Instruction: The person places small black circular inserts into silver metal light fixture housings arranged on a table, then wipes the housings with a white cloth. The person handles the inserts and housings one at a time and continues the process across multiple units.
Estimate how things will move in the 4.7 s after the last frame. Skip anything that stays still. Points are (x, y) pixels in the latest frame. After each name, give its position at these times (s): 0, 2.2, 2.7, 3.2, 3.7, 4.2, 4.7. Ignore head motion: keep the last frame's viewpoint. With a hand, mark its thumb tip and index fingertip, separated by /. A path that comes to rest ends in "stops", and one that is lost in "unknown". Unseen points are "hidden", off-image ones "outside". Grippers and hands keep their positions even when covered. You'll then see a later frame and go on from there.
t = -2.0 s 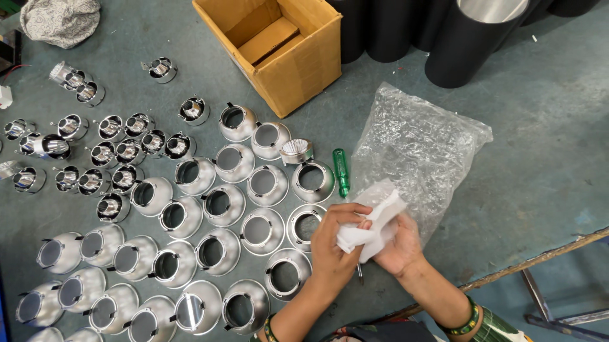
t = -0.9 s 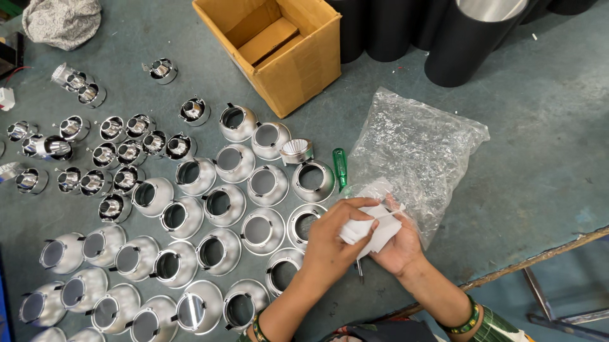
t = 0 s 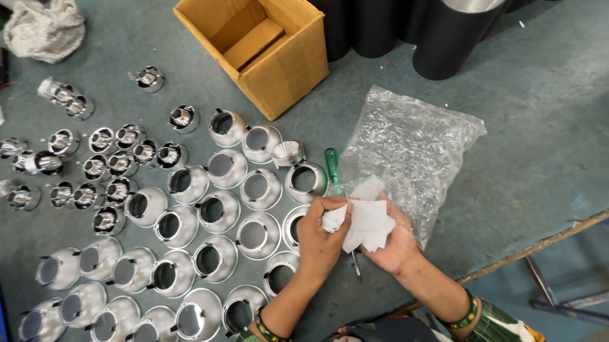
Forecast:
white tissue paper sheets: (362, 220) hidden hidden (366, 171) (360, 211) (374, 215) (381, 220)

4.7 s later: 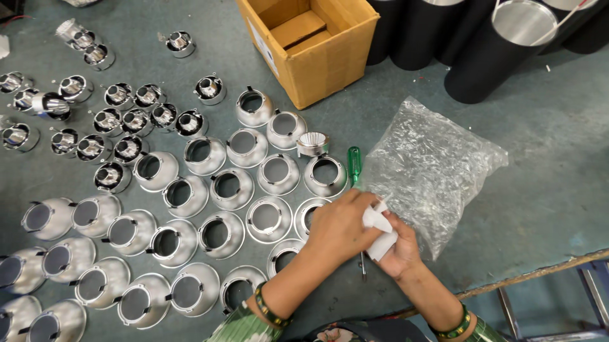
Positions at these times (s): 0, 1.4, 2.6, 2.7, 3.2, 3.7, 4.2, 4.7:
white tissue paper sheets: (379, 231) (373, 230) (375, 225) (374, 223) (375, 233) (367, 223) (370, 223) (357, 216)
left hand: (379, 225)/(374, 201) (370, 250)/(362, 235) (364, 241)/(378, 229) (362, 237)/(376, 226) (387, 229)/(383, 217) (365, 211)/(365, 205) (358, 212)/(360, 203) (337, 194)/(334, 190)
right hand: (389, 211)/(371, 203) (410, 202)/(372, 194) (399, 202)/(372, 199) (399, 202)/(373, 200) (398, 203)/(371, 199) (398, 204)/(371, 200) (403, 203)/(374, 198) (392, 209)/(375, 198)

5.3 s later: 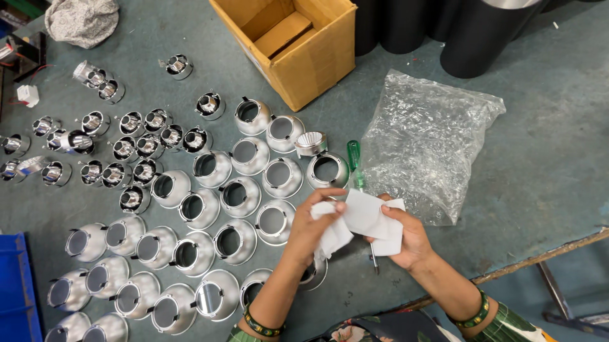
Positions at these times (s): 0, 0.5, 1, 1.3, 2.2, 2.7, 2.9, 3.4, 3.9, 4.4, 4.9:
white tissue paper sheets: (354, 221) (360, 222) (364, 217) (360, 215) (355, 217) (357, 217) (358, 219) (358, 221) (357, 221) (304, 211) (354, 221)
left hand: (344, 209)/(344, 198) (348, 201)/(340, 206) (349, 201)/(347, 186) (351, 195)/(338, 192) (353, 204)/(347, 186) (352, 203)/(346, 191) (356, 206)/(350, 194) (356, 208)/(353, 197) (349, 206)/(350, 199) (303, 190)/(301, 192) (362, 219)/(356, 202)
right hand: (386, 208)/(381, 203) (393, 198)/(376, 200) (398, 196)/(372, 196) (391, 202)/(377, 199) (381, 211)/(381, 202) (380, 208)/(372, 205) (378, 210)/(371, 206) (377, 213)/(370, 209) (376, 213)/(364, 206) (385, 209)/(377, 202) (396, 194)/(369, 195)

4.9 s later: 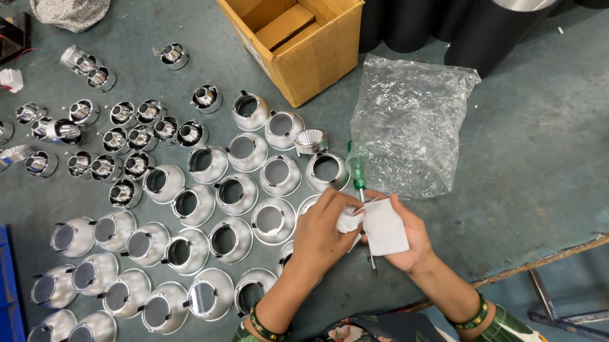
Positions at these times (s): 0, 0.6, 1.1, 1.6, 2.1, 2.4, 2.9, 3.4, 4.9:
white tissue paper sheets: (354, 223) (360, 219) (378, 227) (353, 217) (348, 216) (377, 222) (375, 226) (387, 230) (339, 222)
stack of frosted round discs: (375, 208) (370, 200) (377, 212) (384, 224) (385, 218) (385, 205) (386, 206) (387, 207) (397, 225)
left hand: (361, 222)/(357, 205) (356, 209)/(355, 189) (381, 258)/(380, 224) (358, 209)/(350, 204) (359, 210)/(351, 204) (386, 245)/(392, 223) (381, 238)/(351, 203) (385, 243)/(375, 223) (338, 222)/(327, 206)
right hand: (395, 196)/(368, 196) (393, 197)/(366, 194) (404, 188)/(368, 181) (401, 190)/(372, 187) (402, 191)/(377, 191) (400, 193)/(374, 194) (403, 193)/(378, 191) (409, 194)/(385, 191) (417, 189)/(392, 189)

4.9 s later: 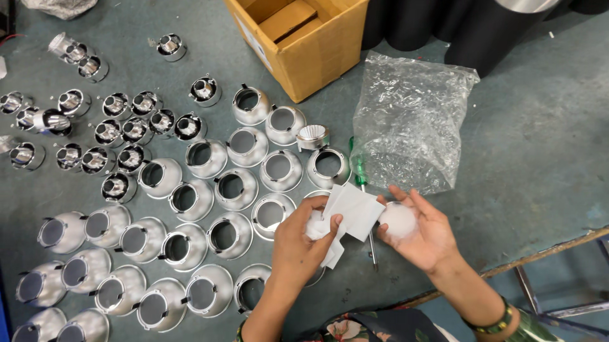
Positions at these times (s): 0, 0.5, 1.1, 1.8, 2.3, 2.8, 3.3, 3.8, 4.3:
white tissue paper sheets: (343, 217) (351, 209) (348, 210) (344, 196) (364, 212) (354, 207) (386, 212) (378, 216) (381, 219)
stack of frosted round discs: (397, 220) (369, 216) (372, 220) (373, 220) (374, 219) (375, 218) hidden hidden hidden
left hand: (342, 216)/(331, 201) (348, 202)/(343, 189) (351, 196)/(341, 189) (337, 183)/(327, 184) (371, 203)/(358, 203) (359, 197)/(347, 200) (385, 232)/(383, 224) (379, 247)/(381, 239) (381, 244)/(375, 238)
right hand: (417, 186)/(392, 185) (384, 182)/(358, 179) (372, 195)/(364, 190) (379, 188)/(358, 180) (387, 184)/(360, 174) (383, 186)/(359, 180) (388, 184)/(365, 180) (386, 187)/(362, 185) (383, 186)/(361, 186)

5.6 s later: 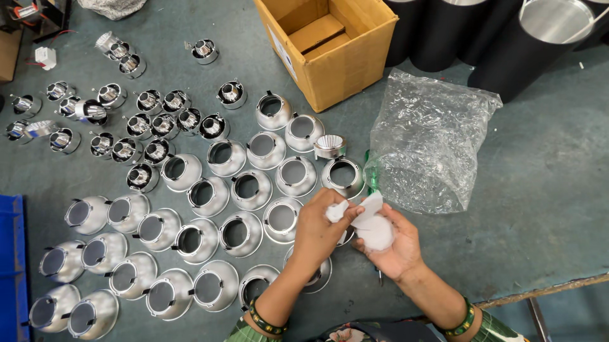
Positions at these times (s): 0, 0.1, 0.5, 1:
white tissue paper sheets: (350, 211) (360, 213) (363, 217) (358, 232)
left hand: (361, 209)/(350, 207) (361, 210)/(348, 209) (369, 215)/(351, 216) (372, 220)/(358, 218)

